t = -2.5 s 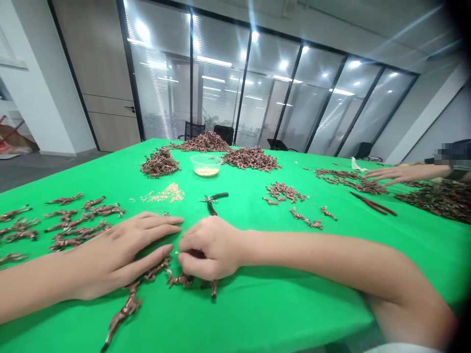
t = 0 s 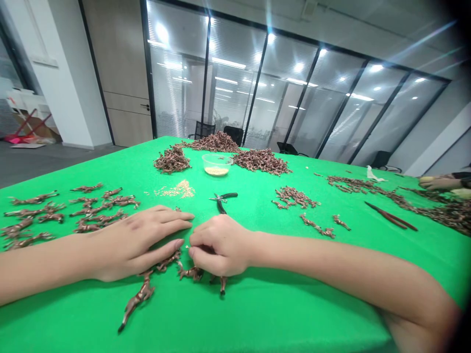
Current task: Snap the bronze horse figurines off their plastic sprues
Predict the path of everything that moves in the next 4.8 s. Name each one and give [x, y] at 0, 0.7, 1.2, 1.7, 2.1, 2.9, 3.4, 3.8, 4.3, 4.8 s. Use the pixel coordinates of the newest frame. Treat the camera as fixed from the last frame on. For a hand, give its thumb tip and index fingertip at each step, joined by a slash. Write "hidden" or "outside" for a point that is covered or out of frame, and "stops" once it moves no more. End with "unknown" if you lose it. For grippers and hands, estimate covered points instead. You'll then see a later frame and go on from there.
bronze horse figurine: [191, 272] [191, 272] [219, 260] stops
left hand: [177, 245]/[194, 229] [177, 246]/[195, 230] [178, 247]/[193, 232] [179, 246]/[190, 231] [181, 240]/[190, 225] [181, 246]/[192, 245] [182, 243]/[190, 246] [181, 225]/[182, 226] [178, 232]/[183, 228] [177, 238]/[182, 235]
right hand: [194, 255]/[211, 257] [193, 259]/[212, 260] [221, 251]/[221, 251] [204, 260]/[189, 264] [191, 231]/[199, 230] [186, 265]/[195, 245] [184, 260]/[198, 244] [183, 225]/[187, 231] [180, 238]/[187, 231] [185, 239]/[189, 240]

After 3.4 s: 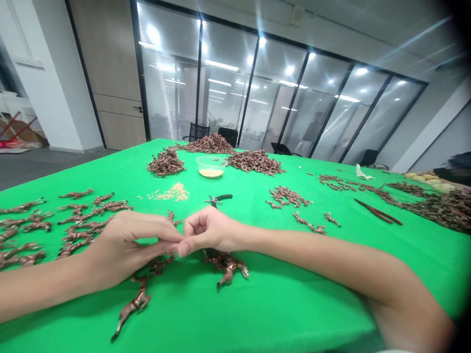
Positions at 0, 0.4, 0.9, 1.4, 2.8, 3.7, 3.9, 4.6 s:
bronze horse figurine: [172, 218] [172, 218] [172, 218] [172, 218] [179, 225] stops
left hand: [177, 247]/[184, 250] [175, 229]/[176, 229] [173, 235]/[178, 232] [171, 242]/[176, 239] [182, 221]/[188, 232] [181, 229]/[196, 224] [181, 236]/[195, 222] [178, 238]/[189, 227]
right hand: [178, 263]/[193, 247] [177, 229]/[182, 235] [174, 242]/[182, 235] [180, 242]/[184, 243] [189, 223]/[186, 229] stops

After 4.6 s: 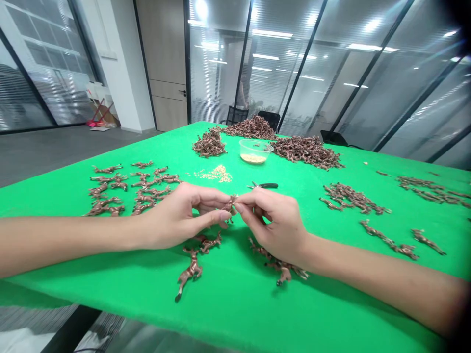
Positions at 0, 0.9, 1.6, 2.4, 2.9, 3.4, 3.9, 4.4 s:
bronze horse figurine: [230, 207] [227, 207] [227, 210] [228, 210] [227, 209] [226, 206] [214, 199] [220, 202]
left hand: [230, 219]/[239, 209] [231, 223]/[238, 212] [230, 223]/[229, 221] [227, 224]/[225, 224] [228, 224]/[229, 218] [228, 220]/[233, 209] [229, 215]/[228, 203] [226, 210]/[235, 208]

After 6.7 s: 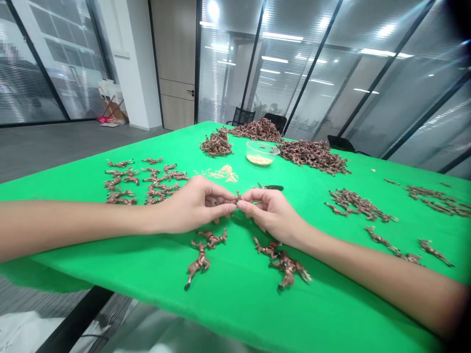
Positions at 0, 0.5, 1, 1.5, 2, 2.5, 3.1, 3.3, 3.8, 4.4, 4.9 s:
bronze horse figurine: [230, 201] [232, 199] [220, 195] [224, 196] [222, 193] [221, 196] [230, 197] [232, 200] [230, 199] [230, 203] [231, 207]
left hand: [239, 211]/[240, 209] [242, 207]/[235, 207] [239, 196]/[229, 204] [234, 186]/[229, 200] [234, 181]/[231, 197] [237, 182]/[230, 204] [242, 204]/[237, 203] [239, 205]/[238, 208] [240, 201]/[237, 205] [241, 210]/[238, 206] [240, 213]/[239, 207]
right hand: [234, 206]/[239, 210] [234, 206]/[238, 213] [239, 224]/[239, 238] [239, 213]/[240, 215] [241, 215]/[238, 216] [240, 210]/[235, 206] [241, 204]/[241, 190] [241, 204]/[241, 191] [242, 204]/[241, 193] [240, 204]/[243, 197] [240, 204]/[244, 196]

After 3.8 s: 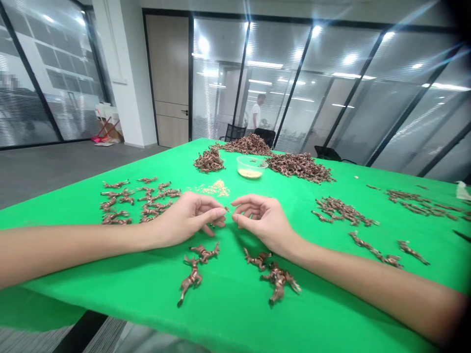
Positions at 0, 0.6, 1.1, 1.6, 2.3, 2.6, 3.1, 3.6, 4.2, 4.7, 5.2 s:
bronze horse figurine: [221, 214] [220, 217] [222, 221] [226, 220] [225, 225] [225, 225] [224, 226] [223, 224] [224, 223] [223, 221] [220, 220]
tiny cream plastic piece: hidden [232, 215] [232, 213] [231, 219] [229, 221] [228, 223] [227, 225] hidden hidden hidden hidden
left hand: [230, 215]/[228, 219] [231, 224]/[229, 220] [230, 227]/[230, 220] [231, 231]/[227, 224] [234, 242]/[226, 232] [234, 243]/[225, 232] [235, 245]/[225, 235] [236, 241]/[224, 232] [235, 241]/[224, 229] [228, 240]/[224, 226] [228, 238]/[225, 225]
right hand: [232, 218]/[232, 207] [231, 218]/[233, 211] [231, 218]/[234, 210] [237, 221]/[240, 218] [234, 223]/[237, 221] [235, 223]/[237, 221] [235, 225]/[235, 226] [228, 224]/[234, 220] [230, 226]/[231, 229] stops

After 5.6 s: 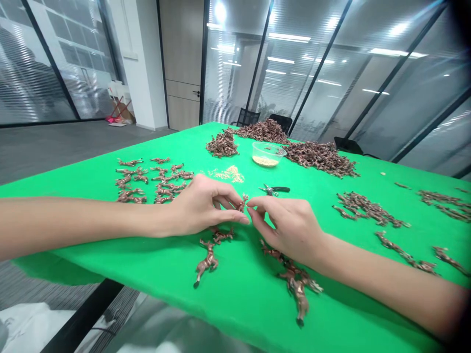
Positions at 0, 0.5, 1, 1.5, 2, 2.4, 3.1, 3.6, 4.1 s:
right hand: [252, 211]/[250, 210] [245, 210]/[248, 220] [240, 213]/[255, 227] [241, 215]/[259, 234] [253, 208]/[249, 210] [253, 211]/[248, 210] [251, 212]/[248, 213] stops

